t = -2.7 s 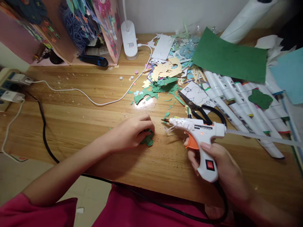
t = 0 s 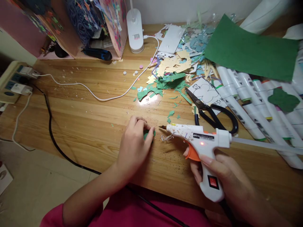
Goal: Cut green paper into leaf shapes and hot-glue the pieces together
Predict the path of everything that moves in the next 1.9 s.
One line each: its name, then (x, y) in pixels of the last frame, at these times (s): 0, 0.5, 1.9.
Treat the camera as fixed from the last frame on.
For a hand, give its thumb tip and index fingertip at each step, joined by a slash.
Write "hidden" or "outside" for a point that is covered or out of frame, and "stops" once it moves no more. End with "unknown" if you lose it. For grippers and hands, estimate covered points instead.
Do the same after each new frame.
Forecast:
white hot glue gun: (203, 143) (202, 143) (194, 141)
right hand: (195, 151)/(202, 181) (194, 152)/(200, 179) (188, 149)/(192, 175)

